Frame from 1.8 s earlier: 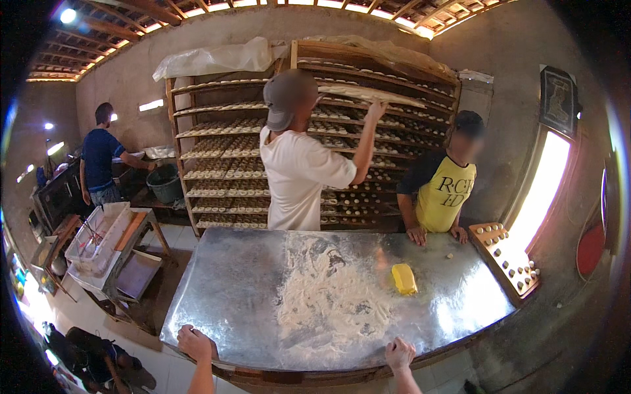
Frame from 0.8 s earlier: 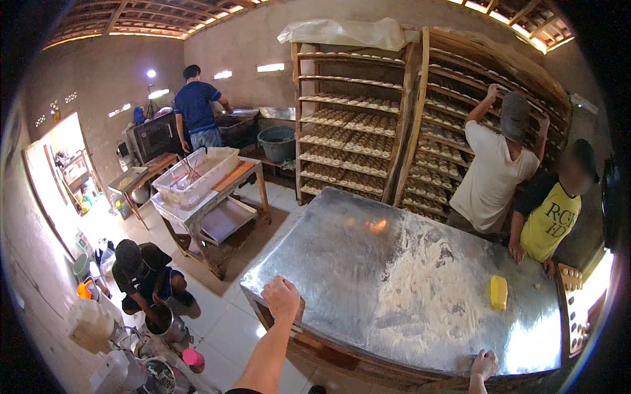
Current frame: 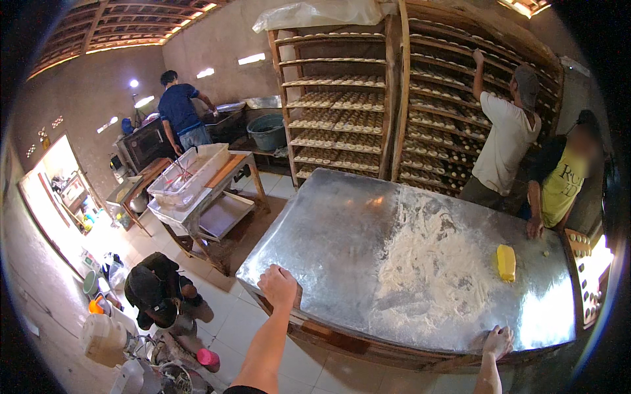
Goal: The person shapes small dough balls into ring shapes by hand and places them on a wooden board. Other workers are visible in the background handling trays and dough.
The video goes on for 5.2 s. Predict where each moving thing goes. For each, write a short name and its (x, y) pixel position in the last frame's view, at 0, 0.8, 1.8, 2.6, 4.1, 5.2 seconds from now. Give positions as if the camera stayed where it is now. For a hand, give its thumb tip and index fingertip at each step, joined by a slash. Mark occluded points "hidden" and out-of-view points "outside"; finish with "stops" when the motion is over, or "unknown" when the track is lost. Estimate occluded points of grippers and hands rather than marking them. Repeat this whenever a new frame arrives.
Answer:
left hand: (283, 270)/(279, 270) (282, 270)/(279, 271) (282, 270)/(278, 270) (282, 270)/(278, 270) (273, 267)/(263, 264) (256, 280)/(242, 283)

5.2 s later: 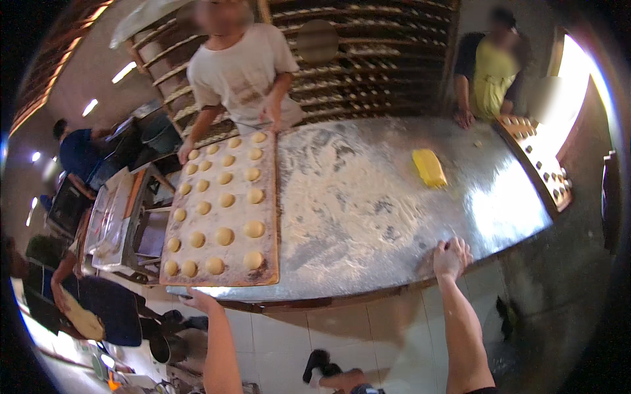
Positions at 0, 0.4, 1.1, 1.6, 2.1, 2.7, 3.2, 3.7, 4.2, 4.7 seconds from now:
left hand: (186, 286)/(181, 294) (211, 285)/(204, 296) (219, 295)/(214, 299) (221, 300)/(217, 304) (223, 294)/(211, 301) (239, 293)/(210, 295) (267, 391)/(269, 391) (263, 356)/(264, 356) (273, 376)/(272, 374) (259, 322)/(265, 323)
right hand: (443, 243)/(449, 247) (442, 247)/(448, 250) (323, 288)/(324, 278) (281, 308)/(276, 285) (280, 301)/(278, 282) (277, 298)/(277, 278) (328, 311)/(325, 309) (315, 295)/(315, 298) (344, 324)/(343, 323) (370, 349)/(366, 351)

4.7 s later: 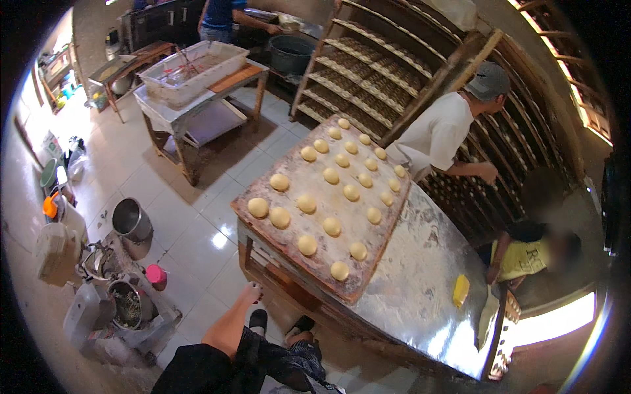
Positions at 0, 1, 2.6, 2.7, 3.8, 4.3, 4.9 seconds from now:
empty wooden board: hidden hidden hidden hidden (291, 302) (281, 322) (296, 360)
left hand: (259, 284)/(261, 288) (266, 292)/(267, 296) (282, 269)/(280, 267) (285, 265)/(282, 263) (241, 284)/(234, 280) (223, 334)/(211, 332) (236, 370)/(233, 363)
right hand: (327, 366)/(322, 366) (390, 250)/(398, 239) (364, 344)/(357, 339) (360, 347)/(353, 344) (327, 346)/(322, 344) (329, 359)/(324, 353) outside

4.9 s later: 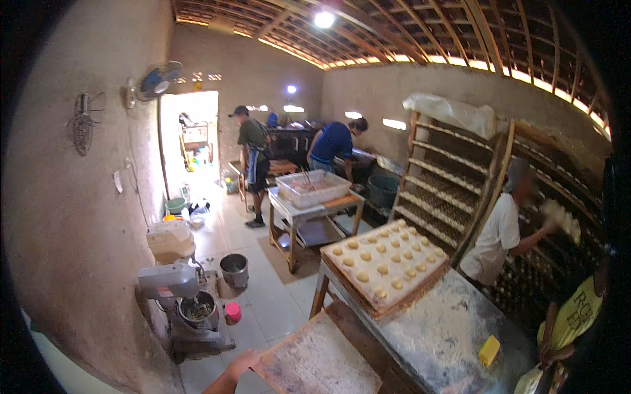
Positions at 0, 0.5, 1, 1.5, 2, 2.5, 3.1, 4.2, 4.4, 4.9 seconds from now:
empty wooden board: (317, 362) (327, 364) (247, 325) (201, 250) (304, 220) (375, 261) (395, 256) (392, 259) (392, 257) (384, 356)
left hand: (265, 355)/(265, 355) (240, 357)/(233, 350) (192, 357)/(187, 349) (172, 368)/(152, 358) (228, 288)/(218, 287) (295, 262)/(290, 265) (343, 239)/(337, 245) (346, 248)/(342, 243) (343, 246)/(337, 246) (323, 309)/(320, 309)
right hand: outside outside (281, 385)/(281, 383) (271, 374)/(277, 364) (333, 296)/(339, 297) (384, 319)/(385, 325) (406, 306)/(410, 309) (399, 305)/(413, 311) (406, 300)/(412, 309) outside

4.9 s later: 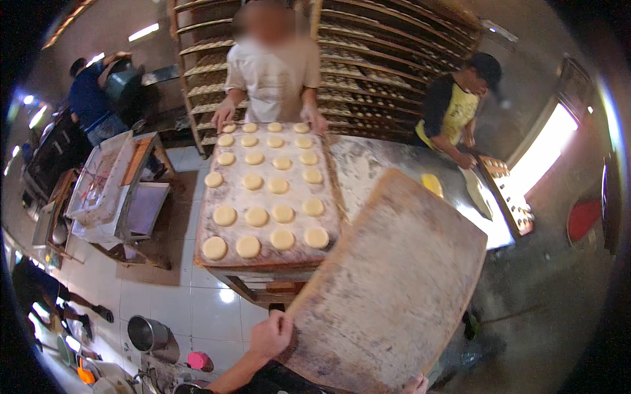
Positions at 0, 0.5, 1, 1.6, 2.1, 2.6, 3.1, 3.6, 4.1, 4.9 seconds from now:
empty wooden board: (386, 286) (377, 348) (314, 299) hidden hidden hidden hidden hidden hidden hidden
pale dough piece: (315, 237) (315, 237) (315, 237) (315, 237) (319, 244) (399, 225) (404, 219) (400, 209) (389, 223) (344, 236)
pale dough piece: (282, 239) (282, 239) (282, 239) (282, 239) (284, 242) (376, 217) (381, 212) stops
left hand: (289, 320)/(282, 319) (305, 338)/(299, 341) (259, 283)/(260, 285) (264, 305)/(259, 298) (288, 250)/(273, 243) (374, 221)/(373, 215) (397, 230)/(390, 230) (392, 220)/(391, 206) (376, 223)/(368, 219) (340, 234)/(337, 234)
right hand: (417, 372)/(415, 371) outside (360, 297)/(366, 288) (357, 309)/(357, 307) (310, 262)/(307, 250) (397, 229)/(398, 219) (402, 227)/(405, 219) (391, 220)/(386, 206) (390, 217)/(374, 211) (349, 239)/(338, 220)

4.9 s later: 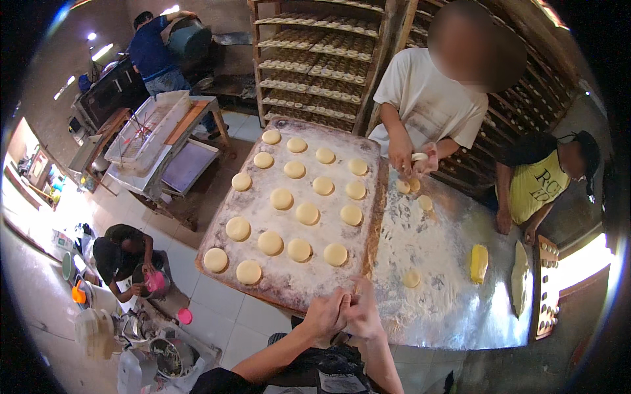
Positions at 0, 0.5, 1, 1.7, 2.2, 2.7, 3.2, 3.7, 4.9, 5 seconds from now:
pale dough piece: (348, 311) (346, 307) (329, 294) stops
pale dough piece: (335, 254) (335, 254) (335, 254) (378, 268) (432, 278) (442, 284) (418, 288) (402, 294) (360, 262) (361, 262)
pale dough piece: (299, 250) (299, 250) (299, 250) (314, 251) (395, 249) (394, 256) stops
left hand: (349, 299)/(347, 296) (338, 288)/(335, 284) (321, 290)/(311, 262) (328, 260)/(325, 252) (395, 262)/(397, 250) (438, 289)/(433, 279) (409, 284)/(410, 264) (388, 282)/(381, 271) (358, 240)/(354, 244) (358, 234)/(351, 231)
right hand: (353, 314)/(354, 283) (357, 292)/(351, 273) (334, 292)/(352, 265) (374, 270)/(385, 256) (429, 277)/(436, 271) (433, 285)/(442, 267) (435, 275)/(423, 267) (413, 276)/(394, 253) (367, 244)/(357, 237) (369, 238)/(360, 233)

